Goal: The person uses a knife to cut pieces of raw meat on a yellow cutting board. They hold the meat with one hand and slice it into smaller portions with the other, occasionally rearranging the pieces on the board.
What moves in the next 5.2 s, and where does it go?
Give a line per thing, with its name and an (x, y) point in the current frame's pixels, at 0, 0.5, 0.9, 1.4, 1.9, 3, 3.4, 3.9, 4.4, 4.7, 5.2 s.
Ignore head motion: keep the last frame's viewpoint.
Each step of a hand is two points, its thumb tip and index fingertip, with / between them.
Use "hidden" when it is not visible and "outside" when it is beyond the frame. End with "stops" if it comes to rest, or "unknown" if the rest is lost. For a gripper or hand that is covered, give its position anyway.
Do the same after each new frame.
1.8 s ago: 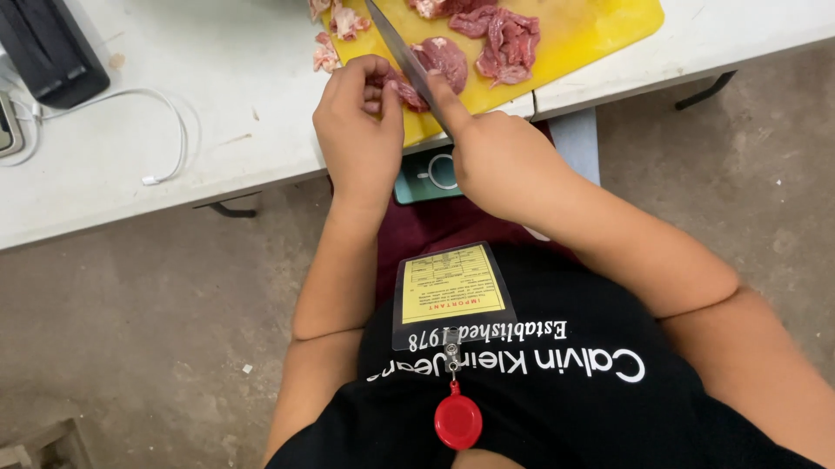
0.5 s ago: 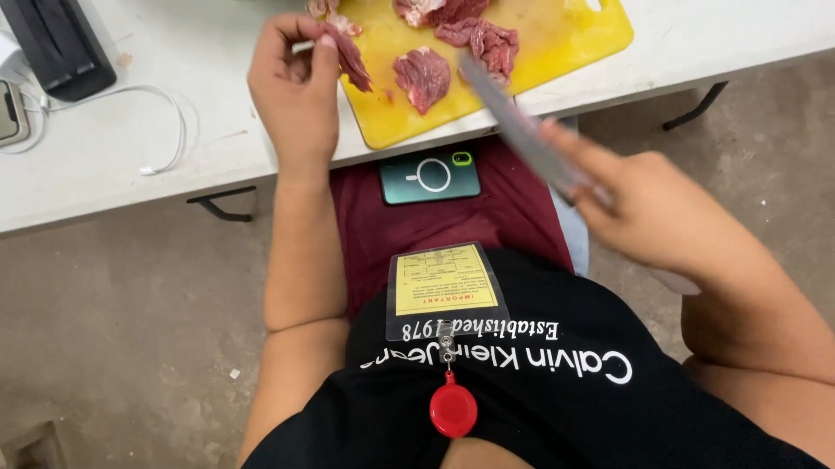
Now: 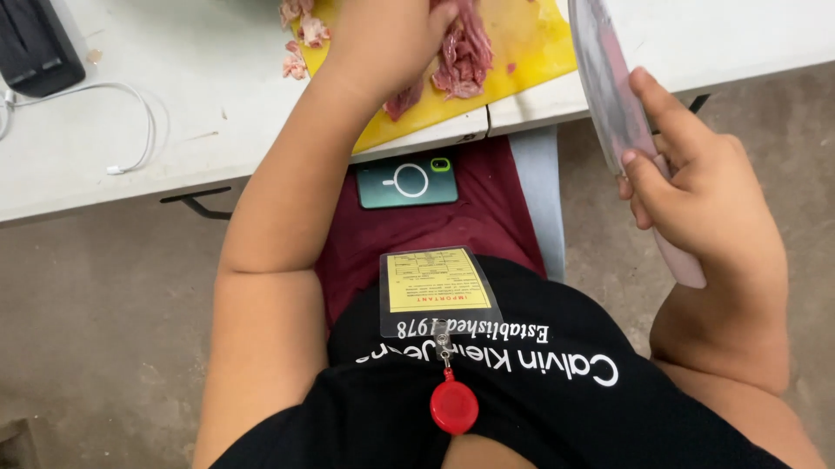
pink-handled kitchen knife: (626, 130) (565, 124) (512, 132) (417, 114) (408, 101) (410, 105) (425, 142) (414, 133) (399, 105) (414, 143) (404, 117)
rounded chunk of raw meat: (404, 99) (406, 89) (364, 99) (361, 93) (352, 91) stops
left hand: (442, 4)/(423, 20) (412, 92)/(395, 79) (366, 69)/(355, 36) (377, 113)/(370, 88) (379, 104)/(379, 97) (375, 104)/(378, 96) (376, 106)/(379, 100) (369, 105)/(375, 100) (366, 105)/(374, 104) (364, 104)/(373, 100) (360, 108)/(373, 95)
right hand: (639, 161)/(632, 73) (582, 156)/(567, 77) (521, 158)/(514, 83) (430, 131)/(416, 61) (418, 119)/(408, 46) (419, 124)/(402, 51) (434, 161)/(420, 94) (423, 150)/(409, 79) (409, 122)/(392, 52) (421, 162)/(409, 94) (412, 133)/(393, 62)

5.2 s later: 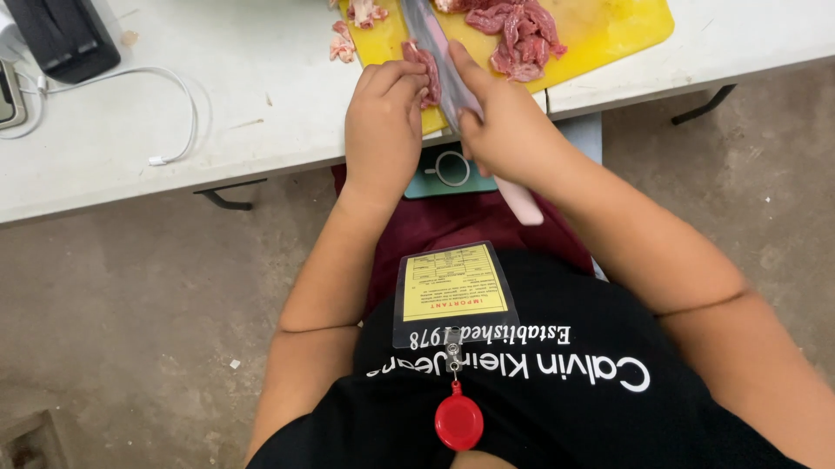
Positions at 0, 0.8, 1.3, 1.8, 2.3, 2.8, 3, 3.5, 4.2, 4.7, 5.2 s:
pink-handled kitchen knife: (462, 102) (470, 148) (461, 123) (449, 102) (450, 107) (469, 143) (458, 132) (516, 118) (533, 115) (505, 93) (492, 117)
rounded chunk of raw meat: (424, 72) (423, 76) (421, 76) (415, 70) (417, 65) (431, 73) (429, 69) (424, 74) (464, 60) (469, 61) (460, 64)
left hand: (412, 91)/(427, 78) (409, 88)/(423, 82) (406, 93)/(422, 82) (404, 93)/(422, 84) (405, 95)/(423, 84) (414, 82)/(415, 79) (440, 95)/(392, 70) (387, 83)/(420, 62) (437, 70)/(447, 67) (449, 64)/(458, 63) (437, 62)/(445, 68)
right hand: (472, 118)/(451, 42) (478, 169)/(468, 98) (469, 145)/(458, 71) (460, 122)/(445, 47) (460, 130)/(446, 57) (480, 169)/(462, 97) (478, 171)/(461, 92) (529, 146)/(522, 55) (541, 135)/(539, 51) (524, 123)/(504, 42) (520, 166)/(501, 88)

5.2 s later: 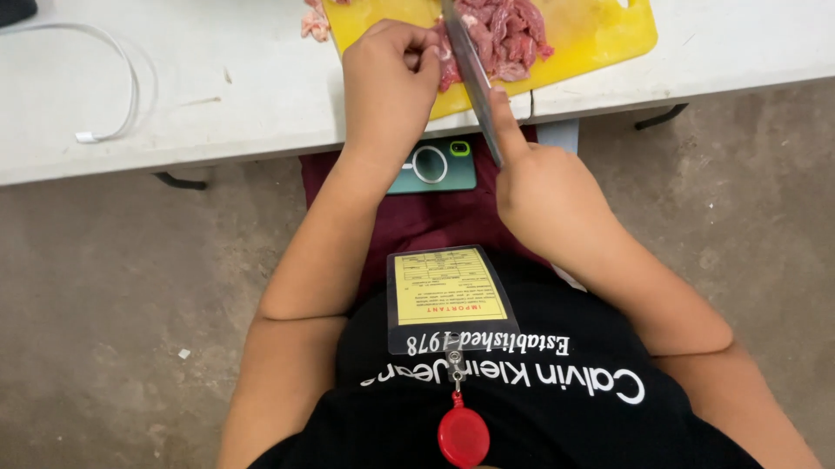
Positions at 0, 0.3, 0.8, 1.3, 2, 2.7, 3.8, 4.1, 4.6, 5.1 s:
pink-handled kitchen knife: (485, 117) (462, 42) (490, 122) (531, 139) (431, 30) (509, 114) (519, 71) (470, 78) (452, 75) (499, 76)
rounded chunk of raw meat: (454, 55) (448, 52) (453, 50) (445, 47) (434, 41) (473, 49) (453, 35) (424, 50) (441, 29) (446, 37)
left hand: (429, 50)/(438, 58) (433, 53)/(441, 56) (425, 54)/(434, 57) (403, 52)/(417, 50) (412, 69)/(414, 78) (448, 51)/(431, 47) (385, 66)/(401, 52) (413, 63)/(401, 36) (399, 48)/(400, 51) (387, 74)/(393, 62)
right hand: (511, 172)/(497, 86) (488, 108)/(467, 4) (527, 184)/(493, 92) (591, 181)/(519, 96) (493, 96)/(432, 8) (545, 142)/(492, 65) (528, 88)/outside (502, 111)/(461, 29) (503, 117)/(445, 27) (512, 107)/(494, 15)

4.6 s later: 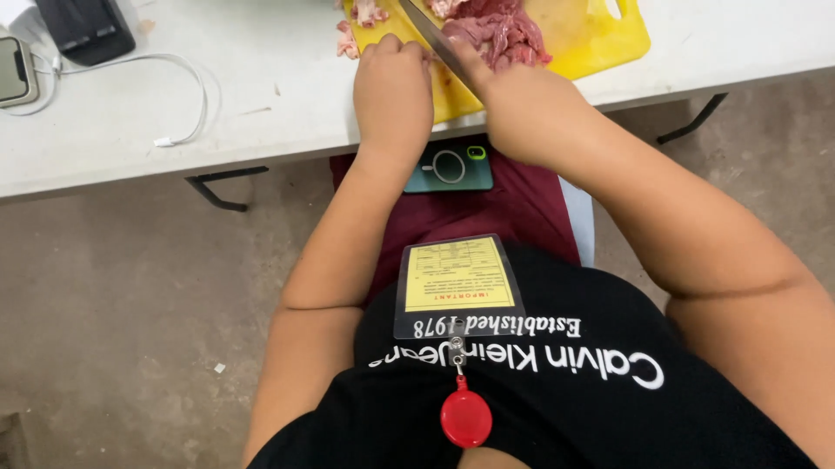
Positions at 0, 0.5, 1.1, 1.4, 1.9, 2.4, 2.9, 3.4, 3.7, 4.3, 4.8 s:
pink-handled kitchen knife: (463, 76) (503, 72) (456, 86) (436, 50) (506, 112) (531, 110) (494, 94) (454, 90) (438, 70) (497, 112) (456, 106)
rounded chunk of raw meat: (454, 42) (454, 45) (456, 52) (458, 53) (463, 54) (451, 36) (487, 29) (462, 37) stops
small fatty strip of meat: hidden hidden hidden hidden hidden (407, 52) (394, 62) (402, 69) (398, 66) (399, 66) (384, 91)
left hand: (419, 60)/(420, 64) (408, 81)/(413, 71) (421, 68)/(418, 73) (409, 64)/(419, 73) (416, 62)/(413, 65) (396, 59)/(400, 38) (394, 62)/(394, 71) (398, 62)/(396, 81) (396, 60)/(403, 68) (381, 61)/(392, 62) (388, 86)/(395, 88)
right hand: (510, 109)/(456, 37) (516, 97)/(497, 21) (502, 118)/(445, 42) (478, 78)/(441, 48) (545, 139)/(482, 67) (547, 129)/(522, 61) (509, 110)/(484, 47) (500, 124)/(444, 55) (492, 112)/(432, 42) (548, 139)/(492, 80) (489, 132)/(444, 66)

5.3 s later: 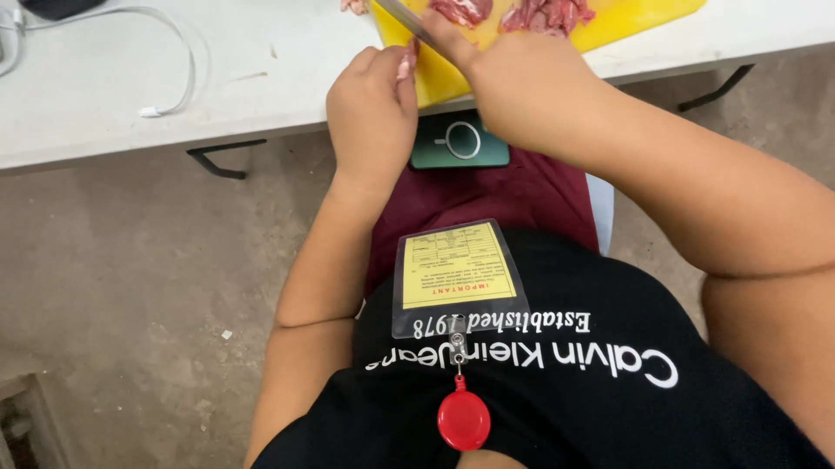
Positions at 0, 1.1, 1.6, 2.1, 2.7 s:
pink-handled kitchen knife: (424, 33) (559, 85) (689, 96) (679, 106) (622, 95)
rounded chunk of raw meat: (462, 9) (462, 9) (462, 9) (462, 9) (436, 21)
small fatty strip of meat: (407, 63) (387, 39) outside outside outside
left hand: (400, 69)/(412, 59) (387, 36)/(404, 38) outside/(534, 3) outside (443, 17)/(431, 31)
right hand: (506, 83)/(423, 15) (584, 112)/(556, 39) (685, 123)/(704, 41) (664, 134)/(717, 65) (615, 126)/(648, 53)

